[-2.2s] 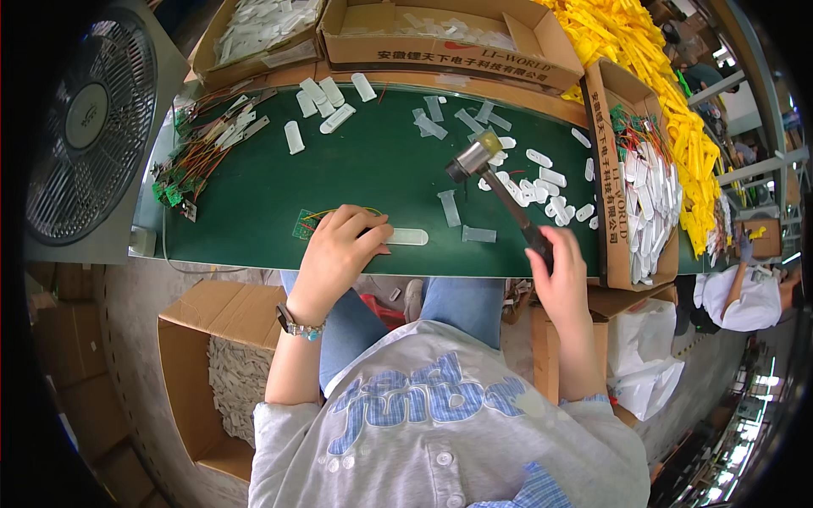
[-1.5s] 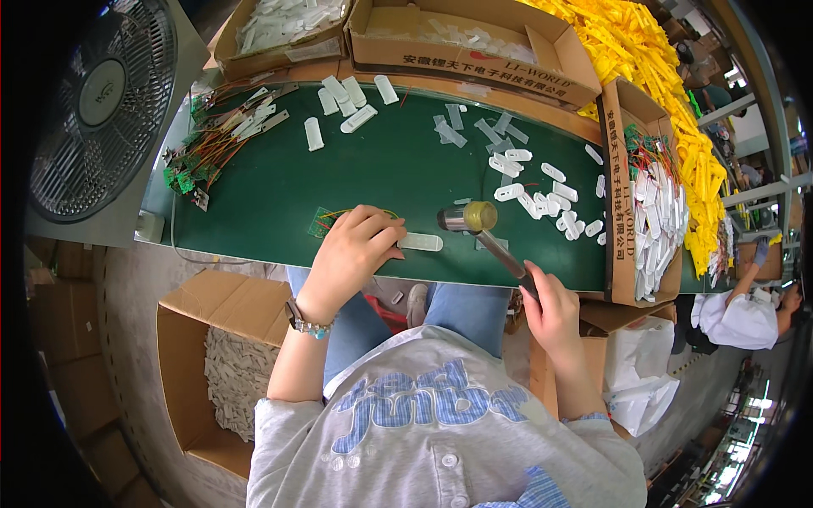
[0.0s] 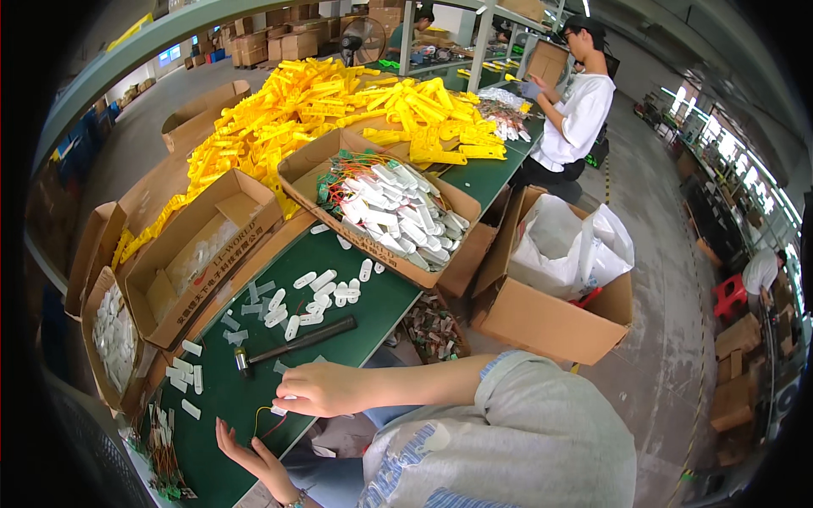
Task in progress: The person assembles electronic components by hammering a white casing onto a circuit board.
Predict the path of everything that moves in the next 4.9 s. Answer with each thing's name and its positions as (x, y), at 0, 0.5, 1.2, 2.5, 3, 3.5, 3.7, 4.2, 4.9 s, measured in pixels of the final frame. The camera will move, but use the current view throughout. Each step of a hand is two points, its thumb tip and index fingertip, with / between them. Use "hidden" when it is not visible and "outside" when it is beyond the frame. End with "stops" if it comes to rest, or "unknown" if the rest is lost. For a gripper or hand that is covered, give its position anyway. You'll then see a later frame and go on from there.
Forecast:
white casing with wired circuit board: (282, 406) (310, 364) (385, 162) hidden hidden hidden hidden hidden hidden
white plastic casing: (191, 409) (191, 409) (191, 409) (189, 406) (256, 409) (261, 405) (267, 400) stops
green circuit board with wired LED strip: hidden hidden hidden hidden hidden hidden (159, 440) (138, 441) (166, 428)
left hand: (247, 435)/(218, 421) (237, 441)/(226, 430) (245, 440)/(239, 433) (216, 414)/(199, 405) (282, 423)/(258, 406) (176, 437)/(174, 435) (169, 435)/(168, 435) (108, 429)/(104, 427) (139, 416)/(134, 413)
right hand: (286, 412)/(282, 400) (332, 358)/(313, 347) (400, 158)/(386, 154) (293, 388)/(282, 385) (301, 377)/(287, 372) (292, 416)/(274, 417) (298, 419)/(281, 420) (301, 417)/(279, 411) (300, 413)/(280, 413)

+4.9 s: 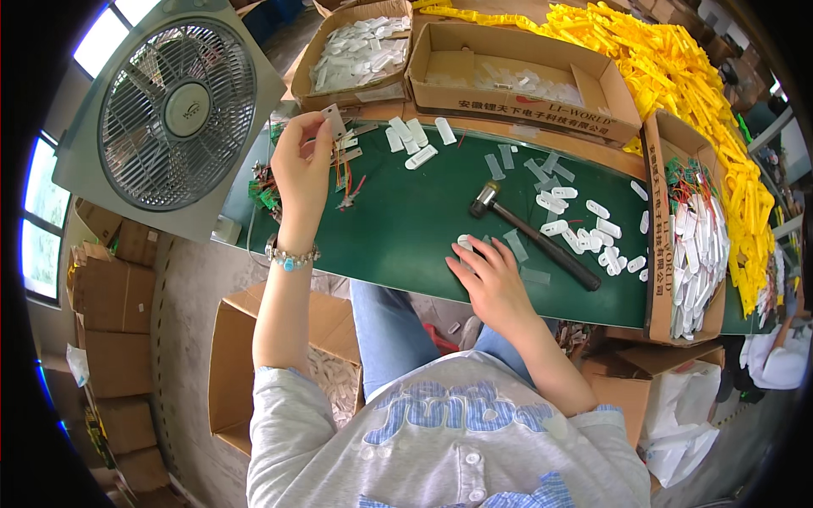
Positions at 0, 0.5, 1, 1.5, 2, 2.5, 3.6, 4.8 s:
white plastic casing: (466, 244) (454, 276) (460, 270) (456, 266) (466, 272) stops
green circuit board with wired LED strip: (340, 159) (408, 234) (410, 246) (406, 244) (412, 248) (408, 265) (386, 263) (396, 249)
left hand: (324, 125)/(322, 117) (430, 270)/(438, 261) (448, 297)/(461, 273) (441, 295)/(456, 271) (428, 292)/(444, 270) (433, 285)/(437, 280) (435, 283)/(437, 264) (443, 284)/(447, 255)
right hand: (466, 279)/(453, 259) (471, 279)/(461, 260) (472, 285)/(467, 261) (480, 286)/(462, 266) (480, 291)/(466, 277) (475, 289)/(464, 274) stops

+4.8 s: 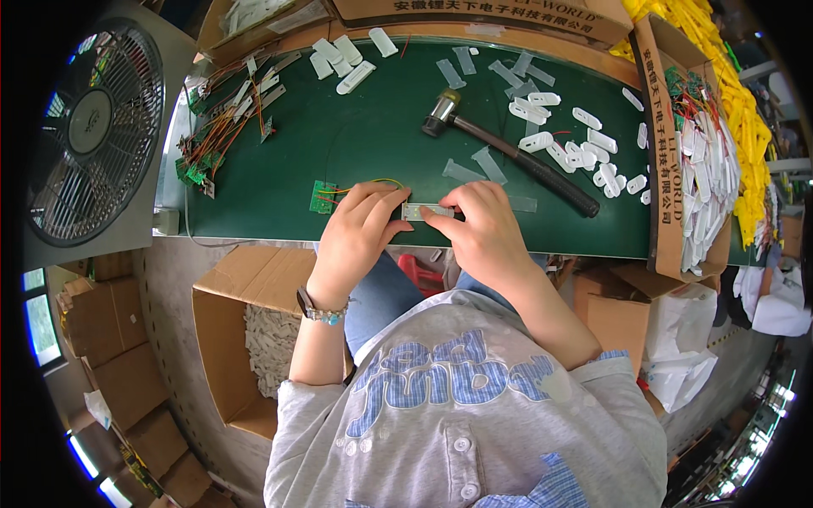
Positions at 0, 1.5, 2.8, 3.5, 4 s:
mallet with black handle: (511, 151) (511, 151) (549, 164) (533, 226) (479, 231)
clear plastic cover: (521, 203) (425, 212) (432, 211) (430, 211) (417, 211)
left hand: (406, 226)/(404, 191) (410, 230)/(410, 197) (419, 225)/(417, 208) (418, 227)/(415, 208) (419, 229)/(400, 192)
right hand: (442, 226)/(427, 214) (431, 225)/(420, 210) (551, 238)/(552, 223) (560, 271)/(563, 253) (533, 270)/(532, 247)

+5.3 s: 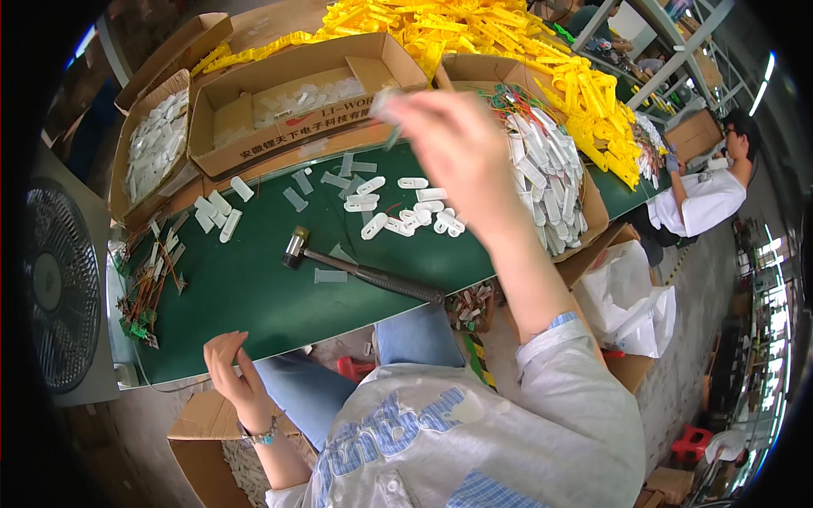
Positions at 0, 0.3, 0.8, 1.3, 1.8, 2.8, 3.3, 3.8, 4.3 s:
white plastic casing: (386, 105) (547, 124) hidden hidden hidden hidden hidden hidden hidden
green circuit board with wired LED strip: (394, 133) (521, 108) hidden hidden hidden hidden hidden hidden hidden
clear plastic cover: (386, 105) (547, 124) hidden hidden hidden hidden hidden hidden hidden
white plastic casing: (218, 218) (218, 218) (218, 218) (218, 218) (222, 217) (297, 308) (296, 305) (279, 308) (289, 310)
white plastic casing: (230, 226) (230, 226) (230, 226) (230, 226) (243, 222) (276, 238) stops
green circuit board with wired LED strip: (169, 262) (169, 262) (169, 262) (169, 262) (169, 262) (169, 262) (182, 258) (226, 301) (231, 304)
clear plastic cover: hidden hidden (350, 185) (337, 179) (331, 274) hidden hidden (327, 264) (327, 264)
left hand: (238, 344)/(238, 334) (263, 323)/(263, 312) (269, 321)/(266, 310) (260, 295)/(256, 283) (246, 229)/(238, 220) (236, 281)/(223, 273) (190, 268)/(186, 262) (215, 312)/(209, 297) (243, 302)/(238, 298)
right hand: (405, 138)/(393, 115) (553, 126)/(551, 116) (409, 159)/(406, 154) (349, 185)/(350, 174) (353, 289)/(349, 282) (326, 299)/(304, 287) (326, 301)/(304, 287) (317, 319)/(299, 298) (314, 325)/(308, 311)

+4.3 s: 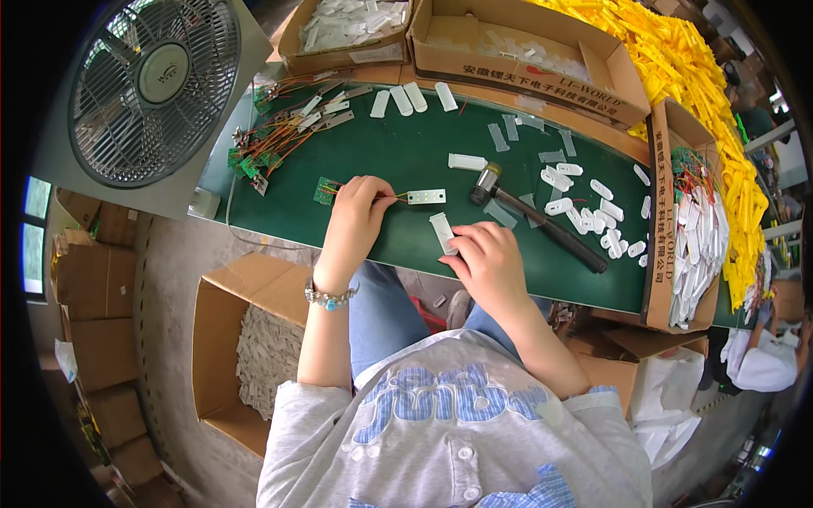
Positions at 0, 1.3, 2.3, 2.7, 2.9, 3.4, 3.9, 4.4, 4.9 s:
white plastic casing: (443, 234) (445, 305) (463, 251) (466, 252) stops
green circuit board with wired LED strip: (379, 196) (378, 211) (387, 227) (381, 220) (374, 226) (388, 237) (383, 233) stops
left hand: (387, 199)/(386, 193) (380, 211)/(386, 208) (423, 249)/(427, 242) (436, 251)/(436, 244) (436, 253)/(437, 249) (430, 268)/(431, 268) (432, 260)/(445, 239) (436, 267)/(450, 241) (440, 267)/(450, 249)
right hand: (445, 259)/(451, 244) (463, 303)/(441, 301) (472, 264)/(476, 229) (477, 269)/(463, 253) (477, 269)/(461, 252) (466, 271)/(459, 254) (472, 270)/(460, 258) (470, 271)/(461, 260) (501, 231)/(501, 222)

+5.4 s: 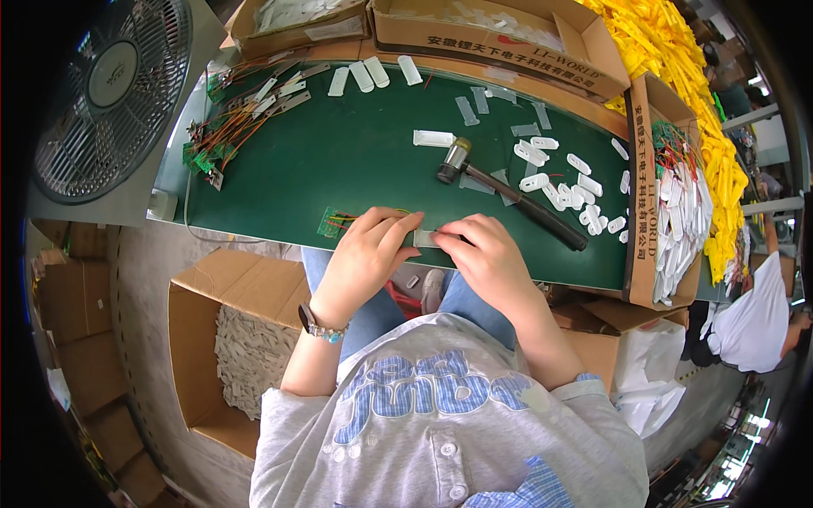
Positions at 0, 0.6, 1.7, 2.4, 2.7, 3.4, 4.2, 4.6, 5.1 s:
mallet with black handle: (511, 194) (511, 194) (505, 251) (498, 258) (476, 256) (488, 214) stops
white plastic casing: (428, 237) (432, 240) (438, 238) (435, 237) (438, 237) (439, 248) (726, 168) (694, 154) hidden
green circuit board with wired LED strip: (347, 221) (346, 222) (351, 217) (351, 218) (350, 217) (399, 239) (703, 143) (676, 137) hidden
clear plastic cover: (429, 237) (432, 240) (438, 238) (435, 237) (438, 237) (439, 248) (726, 168) (694, 154) hidden
left hand: (413, 252)/(419, 217) (411, 251)/(417, 236) (414, 249)/(417, 235) (414, 251)/(416, 236) (416, 254)/(404, 221) (370, 256)/(378, 237) (382, 338)/(408, 340) (361, 208)/(368, 182) (366, 217)/(376, 188)
right hand: (449, 253)/(437, 240) (464, 247)/(457, 227) (541, 281)/(549, 266) (536, 286)/(540, 272) (512, 281)/(518, 261) (512, 241)/(516, 223) (715, 174)/(721, 161) (689, 144)/(690, 135) (399, 74)/(409, 61)

